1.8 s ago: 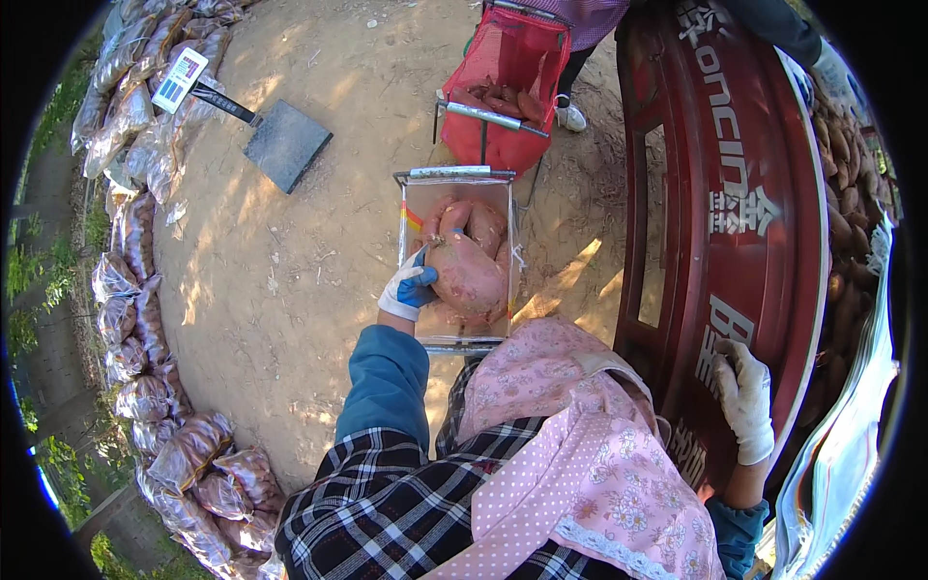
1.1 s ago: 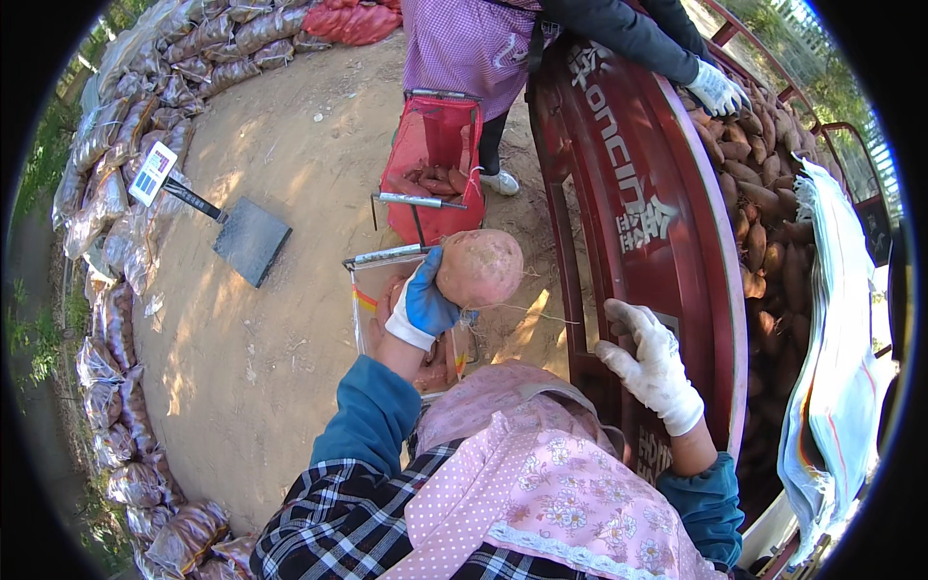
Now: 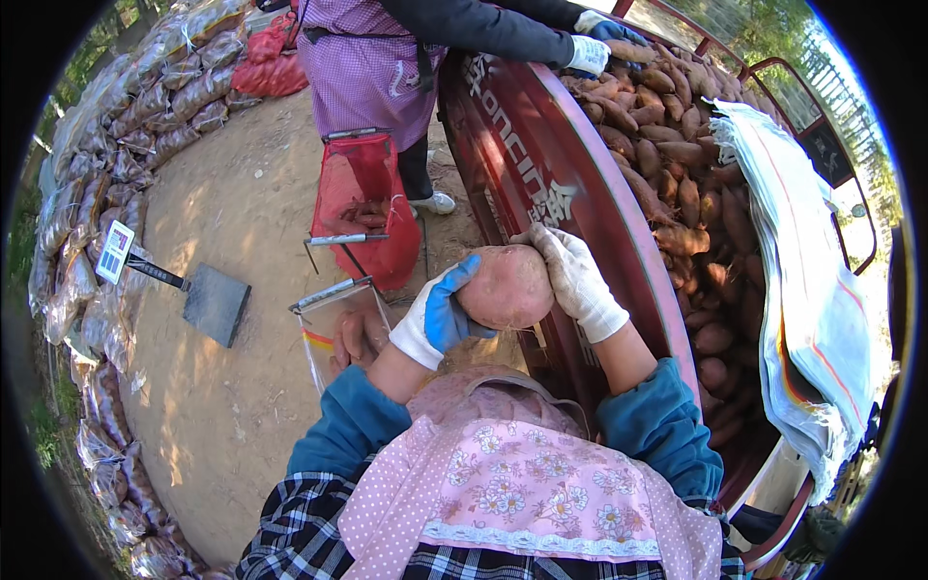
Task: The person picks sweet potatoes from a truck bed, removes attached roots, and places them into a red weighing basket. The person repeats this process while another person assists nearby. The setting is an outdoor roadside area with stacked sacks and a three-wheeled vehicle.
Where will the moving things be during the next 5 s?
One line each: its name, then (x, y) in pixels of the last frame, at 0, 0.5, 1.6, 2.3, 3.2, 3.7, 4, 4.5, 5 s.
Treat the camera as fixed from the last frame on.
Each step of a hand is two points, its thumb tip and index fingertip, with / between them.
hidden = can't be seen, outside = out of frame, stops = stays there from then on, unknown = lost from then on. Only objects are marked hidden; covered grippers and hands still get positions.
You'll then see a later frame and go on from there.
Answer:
large round sweet potato: (505, 286) (507, 289) (452, 307) (445, 281) (495, 341) (489, 330) (478, 332) hidden hidden
left hand: (465, 257)/(490, 259) (383, 252)/(422, 271) (448, 314)/(441, 266) (443, 307)/(414, 249) (481, 351)/(484, 290) (467, 326)/(481, 287) (442, 319)/(463, 313) (392, 271)/(406, 279) (587, 265)/(589, 224)
right hand: (529, 230)/(512, 236) (538, 235)/(518, 234) (467, 288)/(467, 273) (467, 301)/(491, 303) (516, 266)/(504, 265) (518, 274)/(495, 275) (534, 291)/(519, 289) (698, 387)/(679, 378) (722, 356)/(718, 352)

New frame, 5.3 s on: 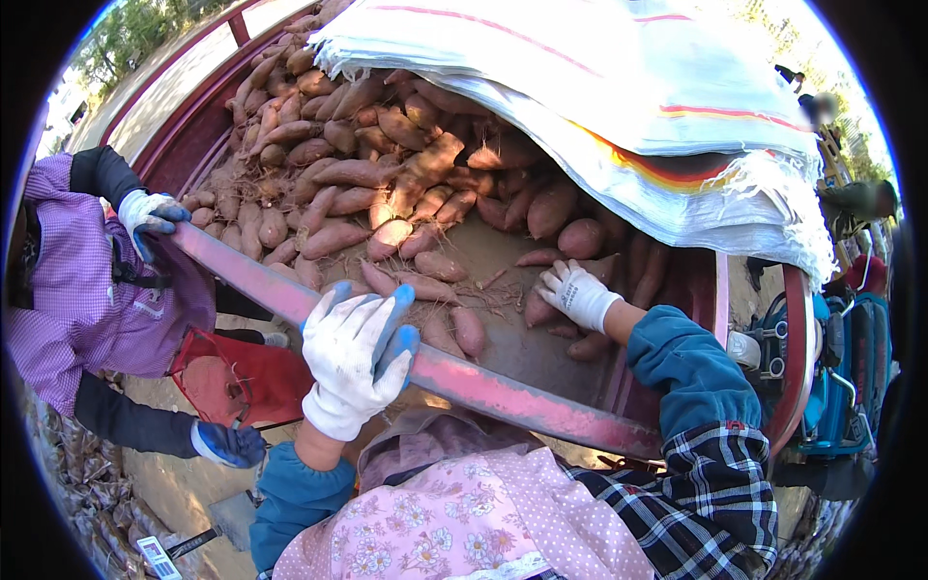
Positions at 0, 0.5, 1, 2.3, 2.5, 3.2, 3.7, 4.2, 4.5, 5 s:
large long tapered sweet potato: (563, 293) (512, 248) (287, 269) (319, 501) (305, 461) (339, 446) (328, 450) (316, 450) stops
left hand: (409, 334)/(407, 289) (412, 337)/(412, 292) (272, 307)/(247, 240) (297, 500)/(311, 480) (317, 458)/(298, 469) (322, 435)/(332, 436) (335, 452)/(332, 449) (345, 452)/(319, 463) (320, 451)/(314, 452) (303, 466)/(304, 465)
right hand: (558, 302)/(538, 285) (510, 252)/(483, 217) (292, 220)/(284, 185) (292, 285)/(259, 260) (290, 284)/(257, 260) (298, 270)/(269, 250) (295, 278)/(263, 259) (284, 316)/(252, 285) (293, 350)/(271, 309) (576, 204)/(594, 198)

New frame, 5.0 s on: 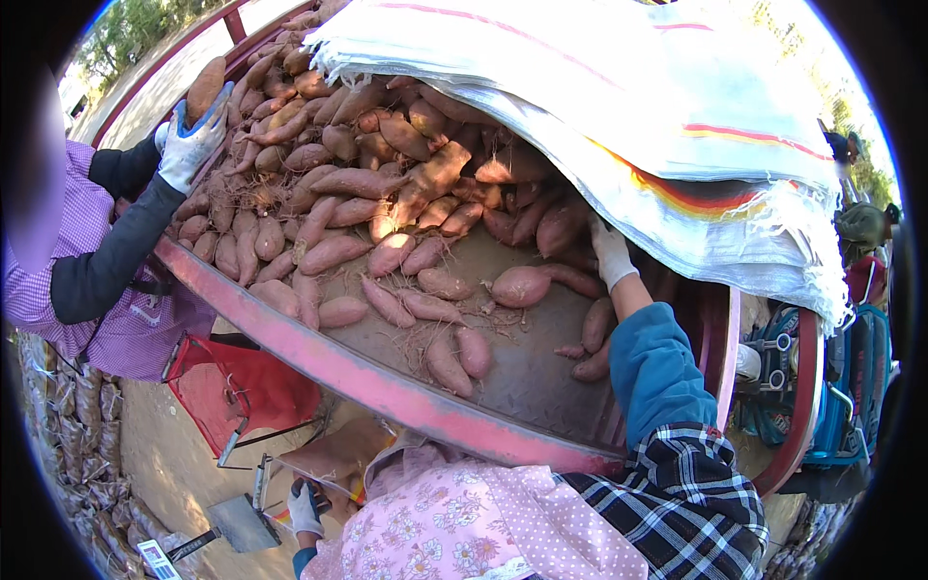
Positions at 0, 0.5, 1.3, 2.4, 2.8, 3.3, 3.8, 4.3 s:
thick oblong sweet potato: (563, 225) (509, 238) (228, 446) (313, 506) (306, 506) stops
small round sweet potato: (521, 286) (521, 286) hidden hidden hidden (506, 290) (517, 268) (199, 468)
left hand: (305, 482)/(305, 480) (264, 436)/(262, 424) (227, 436)/(221, 391) (341, 497)/(318, 499) (329, 490)/(319, 490) (346, 491)/(336, 482) (364, 480)/(350, 466) (254, 438)/(222, 375)
right hand: (578, 217)/(596, 208) (536, 214)/(506, 210) (195, 396)/(214, 335) (257, 272)/(258, 261) (252, 294)/(261, 299) (537, 283)/(528, 242) (531, 254)/(519, 240) (248, 423)/(212, 356)

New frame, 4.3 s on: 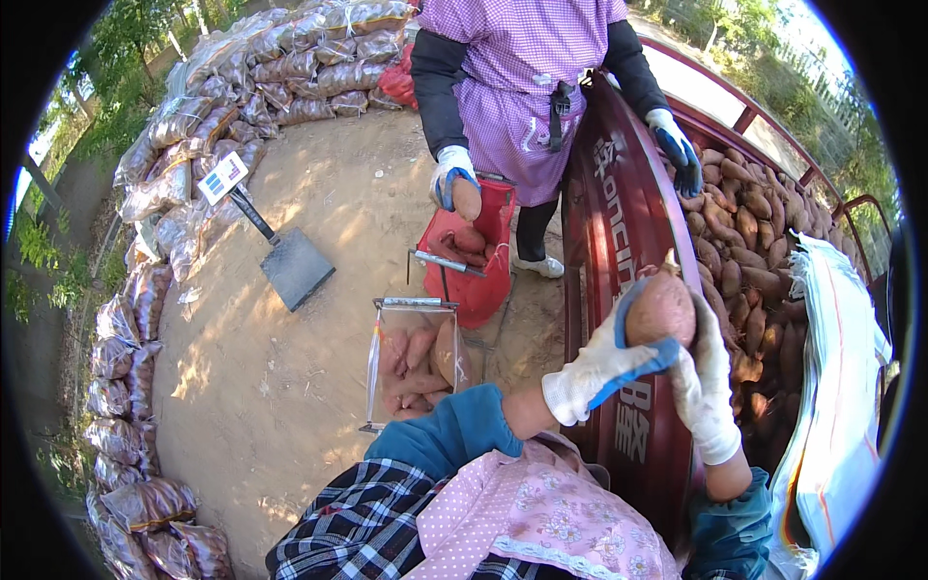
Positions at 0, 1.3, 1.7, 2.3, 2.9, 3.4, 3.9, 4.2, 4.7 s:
small round sweet potato: (661, 312) (561, 330) (568, 366) (422, 370) hidden hidden hidden hidden hidden
medium pointed sweet potato: hidden hidden hidden hidden hidden (726, 475) (726, 475) (712, 476) (751, 442)
left hand: (658, 346)/(649, 288) (567, 359)/(562, 300) (552, 325)/(600, 356) (430, 376)/(409, 376) (404, 401)/(398, 390) (436, 372)/(433, 364) (422, 408)/(421, 398) (417, 406)/(417, 398) (553, 369)/(555, 353)
right hand: (683, 345)/(700, 295) (683, 262)/(667, 263) (592, 306)/(599, 316) (596, 321)/(593, 324) (601, 333)/(604, 325) (714, 485)/(712, 486) (720, 474)/(718, 478) (690, 482)/(709, 482) (748, 451)/(729, 438)

